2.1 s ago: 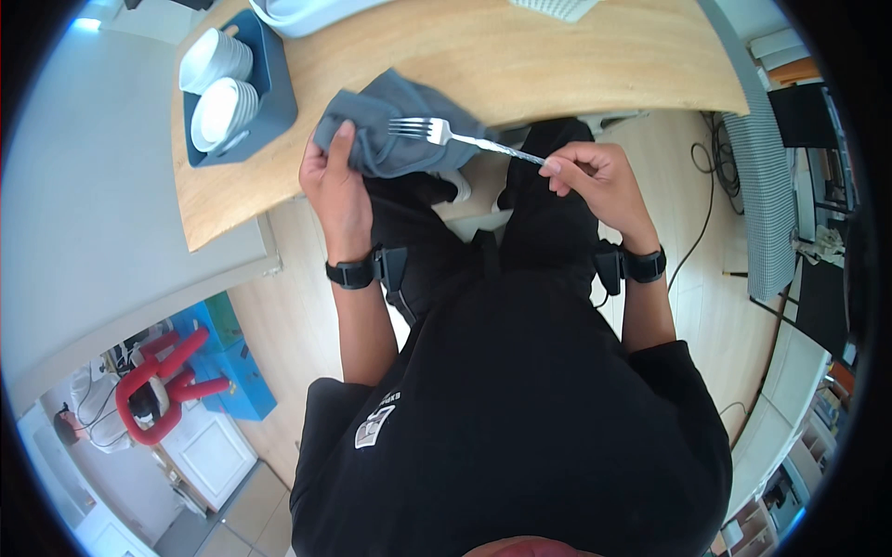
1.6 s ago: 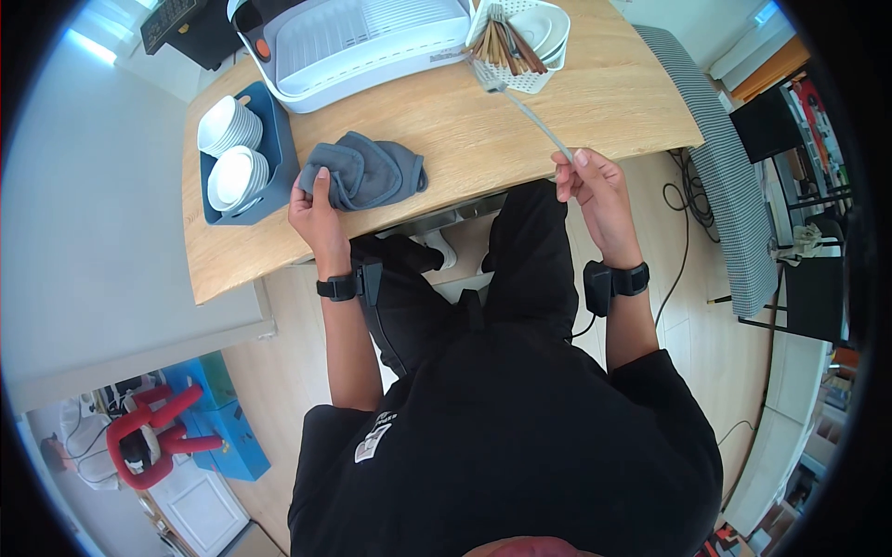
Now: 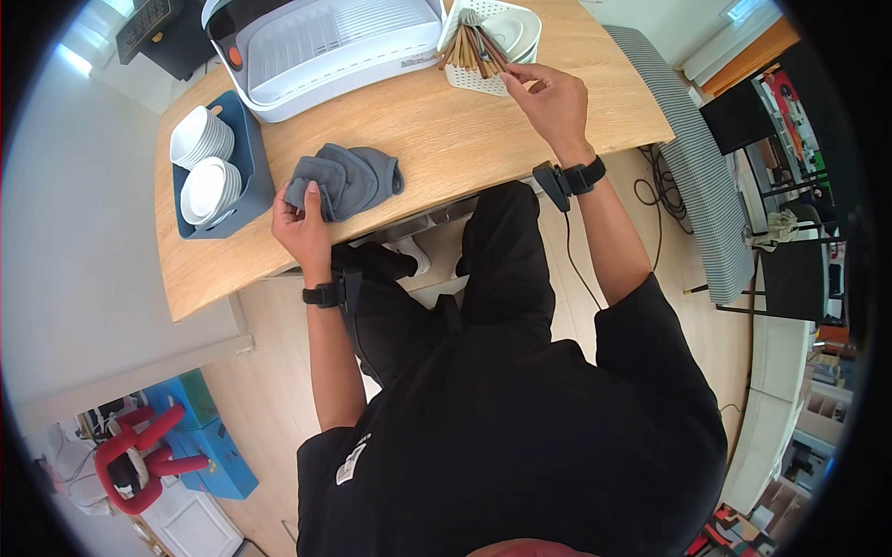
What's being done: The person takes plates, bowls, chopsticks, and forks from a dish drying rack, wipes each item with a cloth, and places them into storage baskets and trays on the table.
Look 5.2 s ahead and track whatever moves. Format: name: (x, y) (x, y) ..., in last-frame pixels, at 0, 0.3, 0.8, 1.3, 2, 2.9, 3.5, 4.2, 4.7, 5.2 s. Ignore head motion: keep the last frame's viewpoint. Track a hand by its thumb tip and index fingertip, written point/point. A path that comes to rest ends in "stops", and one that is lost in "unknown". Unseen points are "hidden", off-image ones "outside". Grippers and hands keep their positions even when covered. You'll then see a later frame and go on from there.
grey cloth: hidden (346, 180) (347, 178) (341, 185) (420, 202) (347, 207) (420, 208) (320, 191) (330, 190) (329, 191)
pair of brown wooden chopsticks: (491, 53) (499, 60) (571, 82) (474, 114) (369, 187) (395, 217) (366, 192) (415, 177) (361, 50) (336, 63)
right hand: (506, 76)/(512, 66) (518, 79)/(524, 72) (674, 121)/(668, 114) (602, 152)/(586, 148) (442, 244)/(440, 227) (486, 236)/(479, 226) (451, 240)/(447, 224) (520, 189)/(511, 180) (465, 30)/(463, 30) (400, 23)/(400, 25)

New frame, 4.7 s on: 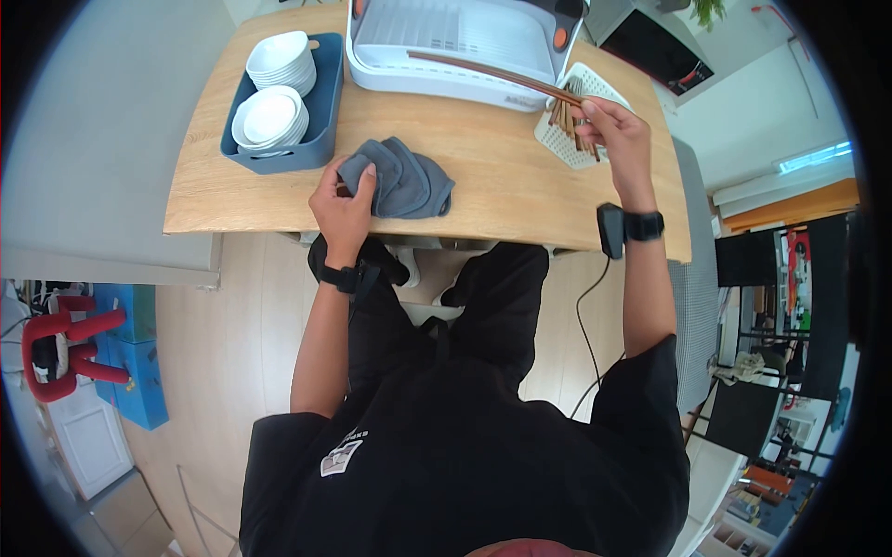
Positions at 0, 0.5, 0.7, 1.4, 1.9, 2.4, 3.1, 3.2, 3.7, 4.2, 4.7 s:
grey cloth: (396, 180) (397, 181) (398, 180) (401, 181) (401, 181) (405, 183) (430, 220) (438, 223) (467, 243) (459, 237) (458, 238)
pair of brown wooden chopsticks: (499, 72) (454, 66) (449, 71) (449, 71) (449, 71) (449, 71) hidden hidden hidden hidden hidden
pair of light and dark wooden chopsticks: hidden hidden hidden hidden (588, 133) (667, 200) (435, 224) (428, 220) (423, 218) (417, 216) (411, 206)
left hand: (370, 167)/(356, 158) (373, 170)/(357, 159) (374, 170)/(357, 159) (375, 170)/(359, 160) (373, 171)/(361, 160) (373, 170)/(363, 159) (371, 221)/(394, 199) (378, 224)/(400, 202) (433, 241)/(440, 225) (423, 229)/(426, 214) (429, 237)/(429, 214)
right hand: (589, 106)/(583, 102) (528, 64)/(524, 64) (523, 82)/(522, 76) (600, 162)/(605, 144) (596, 162)/(601, 154) (715, 265)/(717, 260) (519, 263)/(514, 253) (508, 268)/(505, 258) (477, 287)/(480, 280) stops

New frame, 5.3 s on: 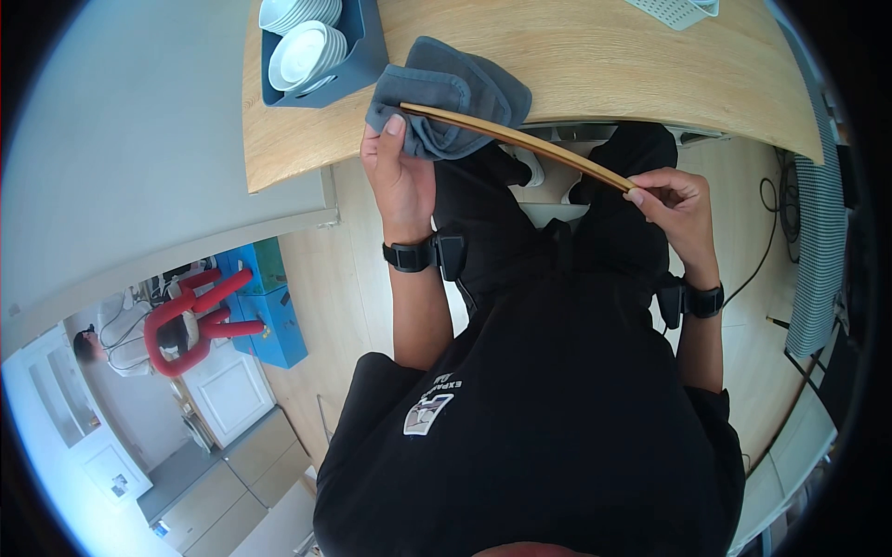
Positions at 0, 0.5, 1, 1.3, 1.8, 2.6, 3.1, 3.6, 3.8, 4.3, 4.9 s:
grey cloth: (449, 97) (519, 113) (545, 136) (546, 137) (534, 123) (469, 96) (475, 97) (490, 84) (535, 85) (444, 58) (451, 60)
pair of light and dark wooden chopsticks: (519, 136) (500, 120) (499, 112) (498, 110) (480, 104) (537, 120) (549, 111) (552, 103) (521, 86) (587, 37) outside
left hand: (389, 118)/(396, 87) (471, 135)/(476, 104) (517, 150)/(514, 113) (522, 143)/(516, 111) (498, 120)/(497, 107) (416, 93)/(419, 79) (429, 93)/(421, 82) (441, 78)/(442, 66) (483, 75)/(483, 63) (402, 53)/(391, 45) (417, 59)/(401, 53)
right hand: (634, 192)/(630, 180) (605, 189)/(599, 192) (583, 199)/(572, 208) (583, 197)/(571, 206) (581, 191)/(571, 175) (641, 167)/(635, 149) (651, 154)/(650, 134) (648, 150)/(646, 132) (629, 151)/(625, 134) (694, 124)/(688, 108) outside

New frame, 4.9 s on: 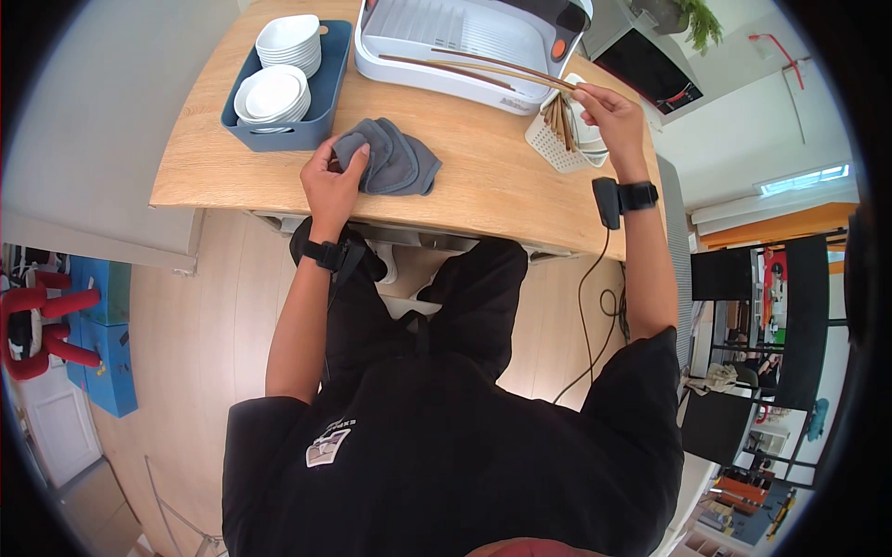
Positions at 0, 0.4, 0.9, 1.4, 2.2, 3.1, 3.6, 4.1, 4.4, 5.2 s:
pair of light and dark wooden chopsticks: (507, 67) (470, 62) (460, 69) (471, 58) (449, 68) stops
right hand: (580, 94)/(580, 87) (540, 72)/(540, 68) (530, 87)/(528, 78) (540, 83)/(538, 78) (508, 86)/(508, 78) (546, 81)/(549, 73) (570, 158)/(577, 143) (575, 157)/(577, 149) (572, 161)/(575, 155) (578, 164)/(580, 158)

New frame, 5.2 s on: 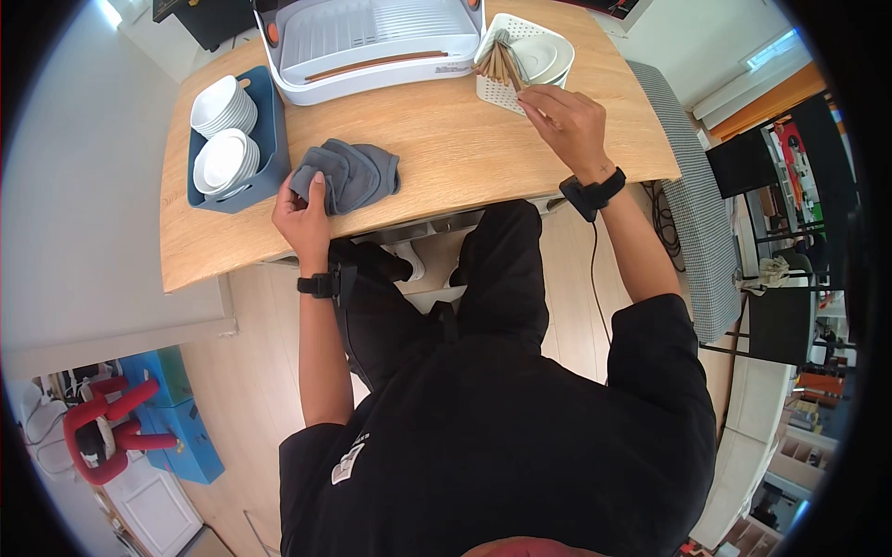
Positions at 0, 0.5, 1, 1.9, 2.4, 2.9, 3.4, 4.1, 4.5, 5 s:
grey cloth: (347, 175) (347, 172) (345, 171) (443, 189) (446, 196) (445, 199) (395, 186) (416, 193) (447, 208) (430, 206)
pair of light and dark wooden chopsticks: (510, 70) (585, 98) (586, 114) (404, 176) (400, 170) (391, 184) (412, 201) (399, 196) (390, 164) (391, 186)
left hand: (318, 174)/(306, 164) (311, 171)/(302, 161) (301, 170)/(301, 160) (388, 186)/(408, 175) (396, 198)/(413, 183) (410, 203)/(418, 189) (354, 188)/(360, 172) (376, 193)/(381, 177) (430, 213)/(429, 201) (394, 200)/(401, 188)
right hand: (528, 103)/(526, 96) (647, 146)/(651, 143) (633, 187)/(627, 180) (467, 222)/(470, 212) (470, 215)/(474, 206) (455, 234)/(458, 223) (502, 225)/(505, 214) (482, 243)/(481, 234) (460, 238)/(461, 232) (463, 247)/(466, 241)

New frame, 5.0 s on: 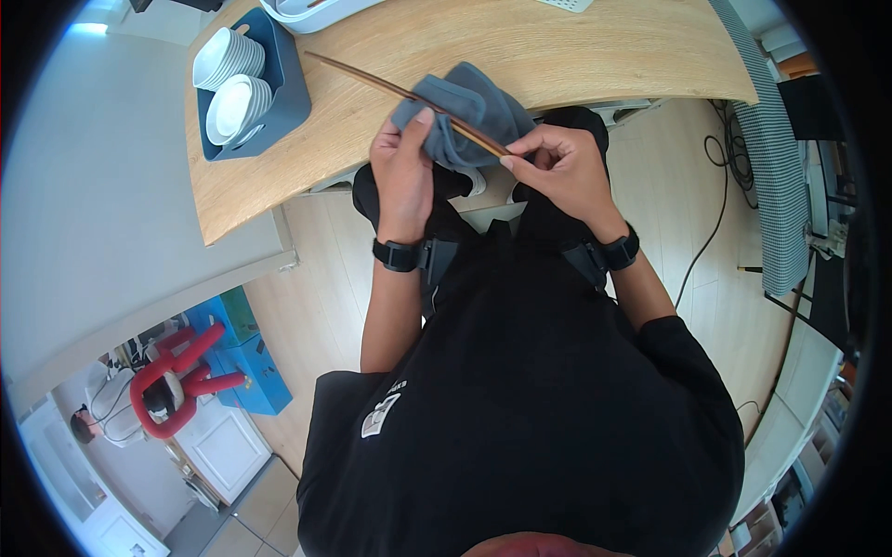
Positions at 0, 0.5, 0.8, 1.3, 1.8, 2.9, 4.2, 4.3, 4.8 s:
grey cloth: (464, 116) (427, 110) (453, 115) (478, 116) (468, 116) (480, 115) (403, 117) (405, 113) (425, 107)
pair of light and dark wooden chopsticks: (414, 97) (437, 109) (417, 100) (415, 92) (407, 97) (425, 91) (454, 106) (461, 105) (495, 81)
left hand: (419, 113)/(428, 98) (370, 108)/(378, 92) (404, 111)/(415, 91) (445, 114)/(457, 103) (436, 115)/(448, 104) (450, 114)/(449, 98) (350, 113)/(353, 104) (354, 110)/(355, 100) (386, 95)/(380, 84)
right hand: (509, 161)/(512, 155) (553, 146)/(555, 138) (531, 140)/(535, 139) (508, 151)/(513, 152) (508, 150)/(513, 141) (511, 156)/(513, 139) (557, 119)/(548, 101) (563, 117)/(553, 102) (591, 87)/(595, 70)

